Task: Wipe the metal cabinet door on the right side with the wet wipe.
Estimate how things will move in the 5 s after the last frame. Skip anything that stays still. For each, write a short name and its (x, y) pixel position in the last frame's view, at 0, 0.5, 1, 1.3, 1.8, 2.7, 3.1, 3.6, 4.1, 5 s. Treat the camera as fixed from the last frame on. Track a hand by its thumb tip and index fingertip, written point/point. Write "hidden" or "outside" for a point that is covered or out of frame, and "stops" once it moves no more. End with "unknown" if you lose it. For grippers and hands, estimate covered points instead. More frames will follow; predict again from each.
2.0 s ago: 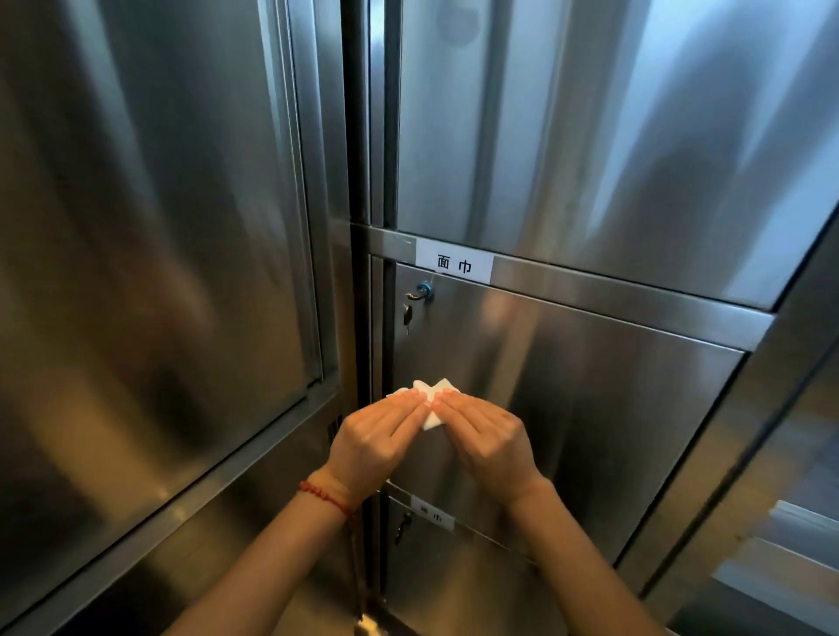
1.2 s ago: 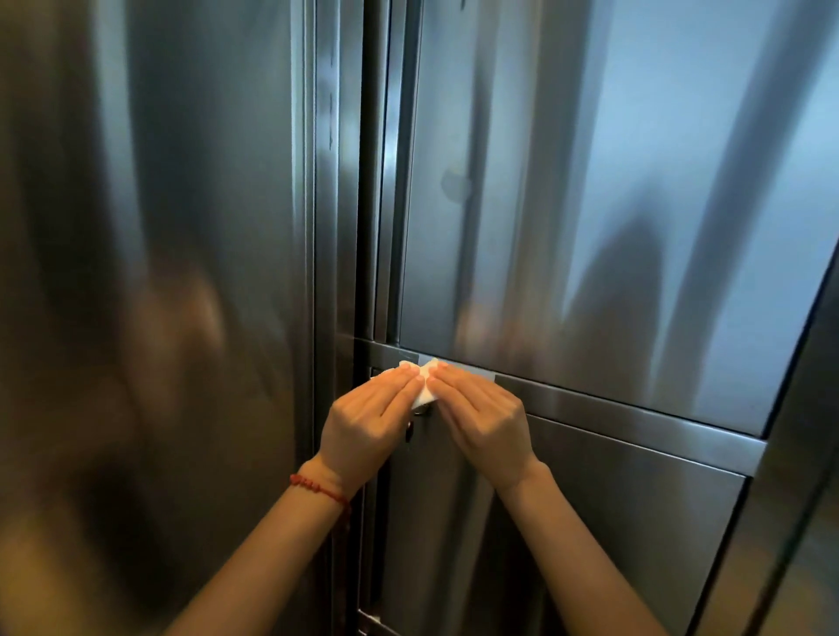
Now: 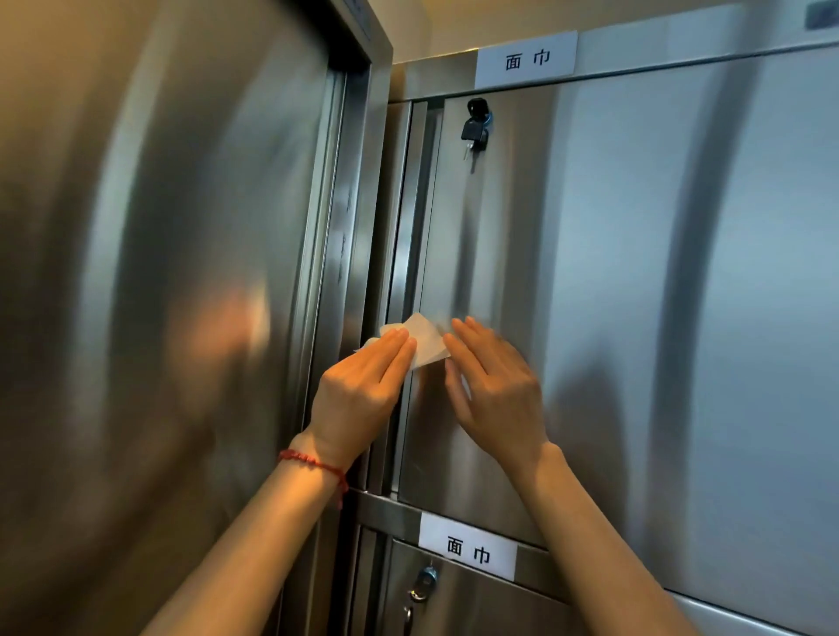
white wet wipe: (418, 341) (406, 301) (399, 294) (397, 305) (396, 307) (397, 285) (396, 280) (398, 261) stops
left hand: (400, 348)/(408, 335) (390, 335)/(398, 304) (393, 325)/(400, 308) (393, 329)/(402, 305) (391, 334)/(403, 314) (393, 324)/(403, 297) (401, 316)/(414, 297) (398, 295)/(411, 273) (400, 314)/(408, 279) (403, 293)/(411, 267)
right hand: (455, 353)/(454, 331) (452, 332)/(456, 297) (448, 330)/(456, 294) (450, 331)/(458, 293) (453, 323)/(458, 293) (449, 326)/(458, 291) stops

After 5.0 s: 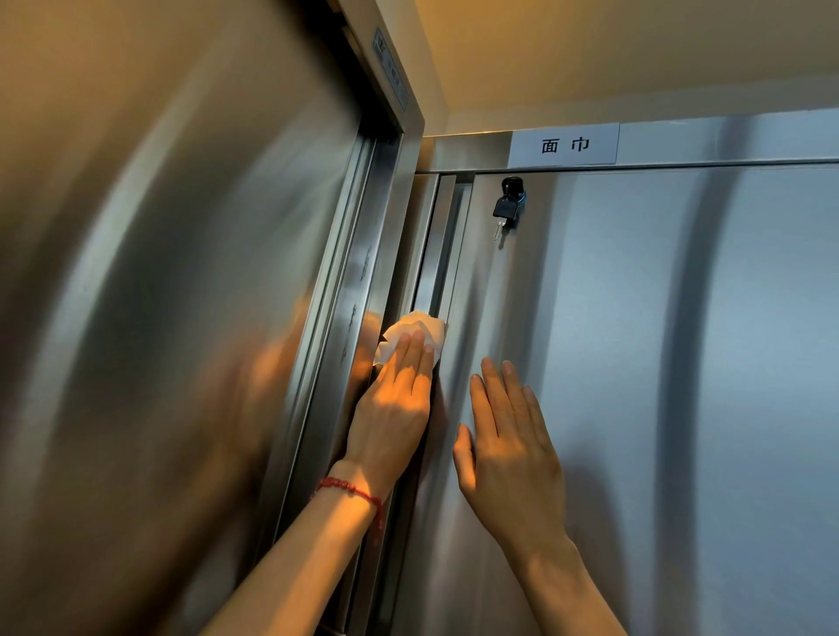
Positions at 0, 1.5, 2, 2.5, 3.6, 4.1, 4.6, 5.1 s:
white wet wipe: (412, 337) (419, 318) (418, 318) (419, 311) (425, 281) (426, 272) stops
left hand: (416, 378)/(426, 347) (431, 354)/(449, 319) (423, 350)/(442, 319) (423, 341)/(441, 303) (421, 315)/(436, 266) (424, 303)/(441, 254) stops
right hand: (467, 419)/(481, 374) (468, 419)/(482, 375) (469, 420)/(482, 374) (468, 405)/(479, 360) (474, 376)/(482, 333) stops

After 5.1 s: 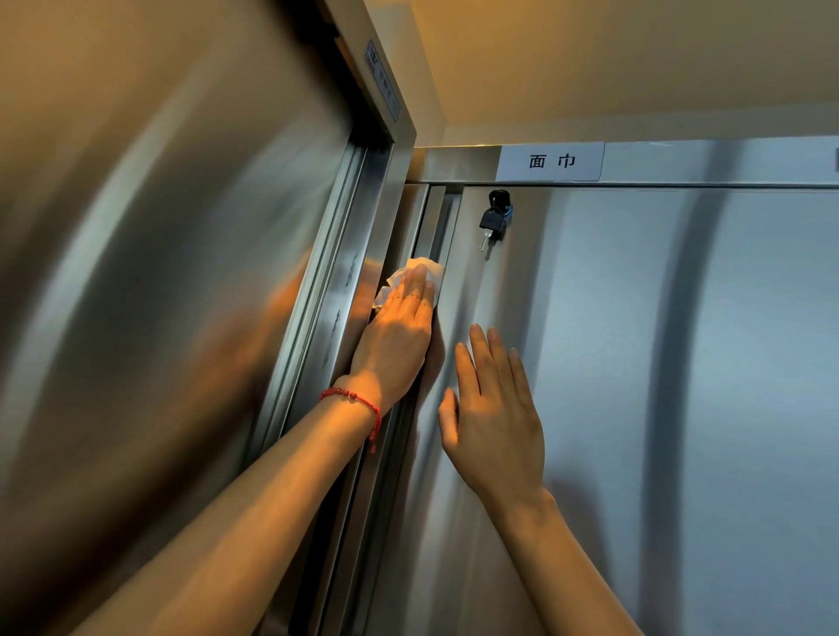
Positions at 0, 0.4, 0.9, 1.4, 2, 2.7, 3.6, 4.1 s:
white wet wipe: (412, 281) (415, 272) (419, 259) (419, 256) (420, 254) (423, 241) (426, 230) (431, 207)
left hand: (415, 310)/(429, 262) (419, 299)/(434, 251) (420, 285)/(434, 238) (415, 284)/(432, 237) (417, 282)/(434, 237) (416, 269)/(436, 222) (417, 255)/(440, 211) (421, 237)/(442, 191)

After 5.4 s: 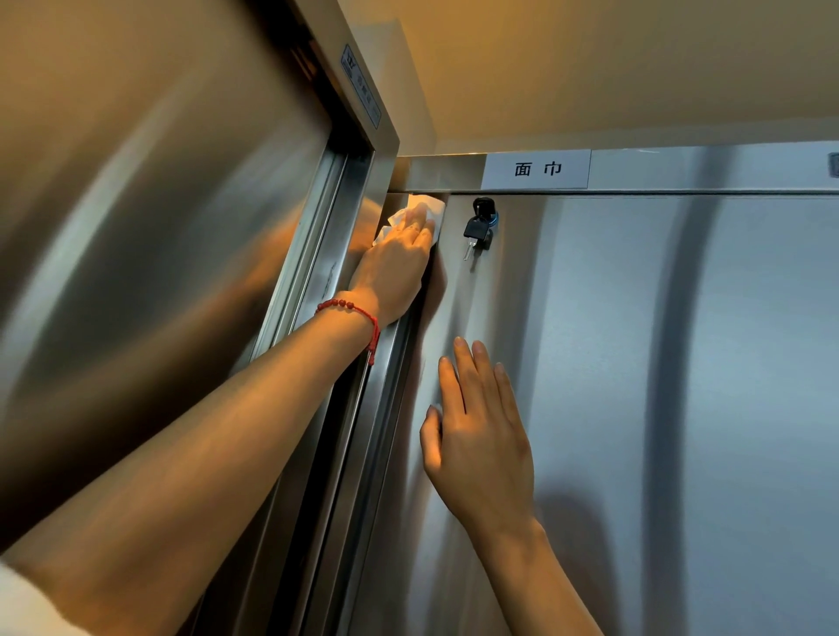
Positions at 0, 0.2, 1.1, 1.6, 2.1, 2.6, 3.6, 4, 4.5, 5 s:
white wet wipe: (416, 218) (412, 229) (397, 288) (386, 328) (385, 336) (382, 346) (373, 383) (368, 401) (366, 411) (363, 422)
left hand: (402, 251)/(428, 205) (401, 261)/(426, 216) (393, 317)/(412, 272) (376, 382)/(395, 336) (370, 386)/(390, 340) (368, 391)/(388, 349) (367, 419)/(382, 383) (358, 438)/(378, 398) (353, 447)/(372, 410) (349, 456)/(368, 418)

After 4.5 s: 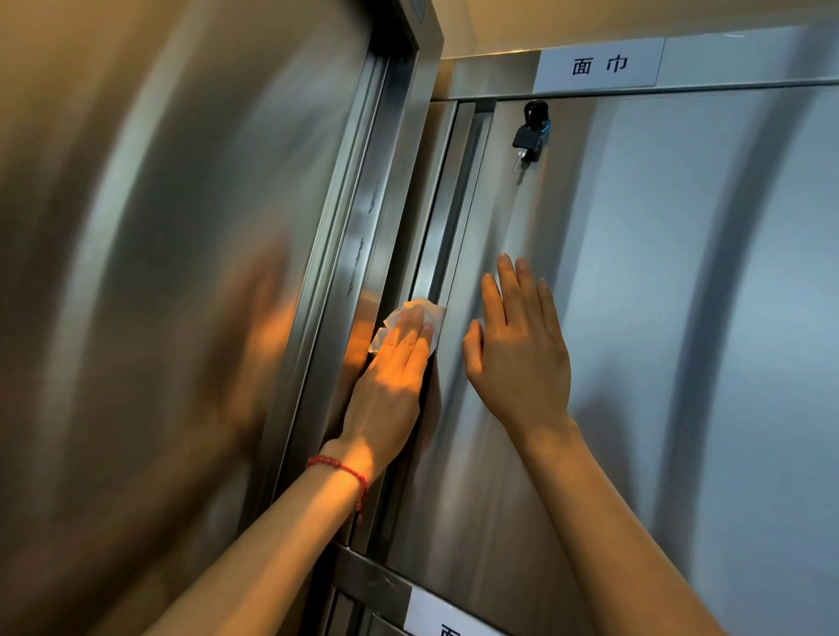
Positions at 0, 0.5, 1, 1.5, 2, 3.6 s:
white wet wipe: (412, 324) (408, 334) (406, 344) (402, 358) (397, 375) (386, 424)
left hand: (401, 355)/(416, 324) (397, 363)/(412, 332) (392, 369)/(410, 341) (391, 386)/(408, 353) (383, 406)/(404, 372) (375, 448)/(394, 412)

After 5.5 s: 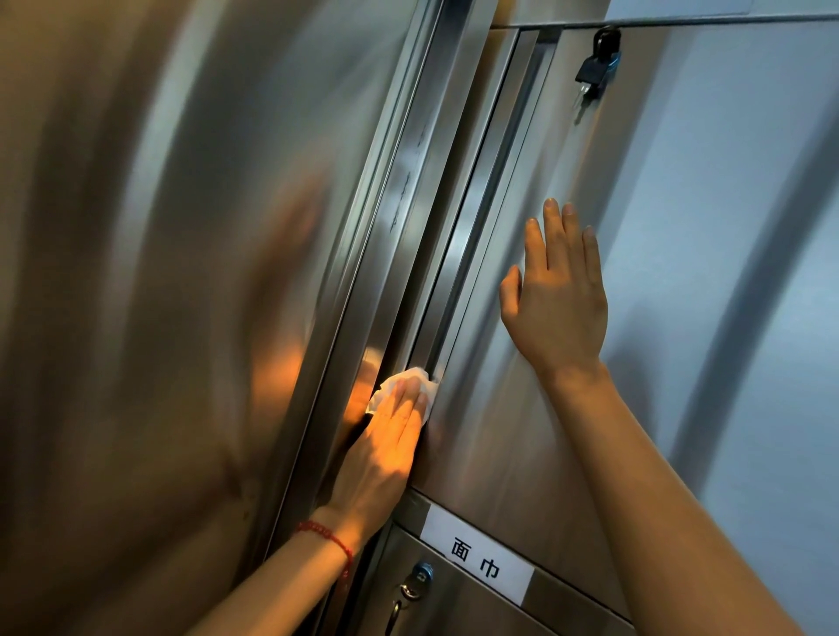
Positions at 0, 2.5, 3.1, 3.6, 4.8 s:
white wet wipe: (405, 393) (398, 412) (402, 401) (404, 397) (420, 352)
left hand: (407, 405)/(418, 364) (400, 437)/(413, 394) (401, 418)/(408, 397) (395, 421)/(413, 395) (421, 367)/(431, 338)

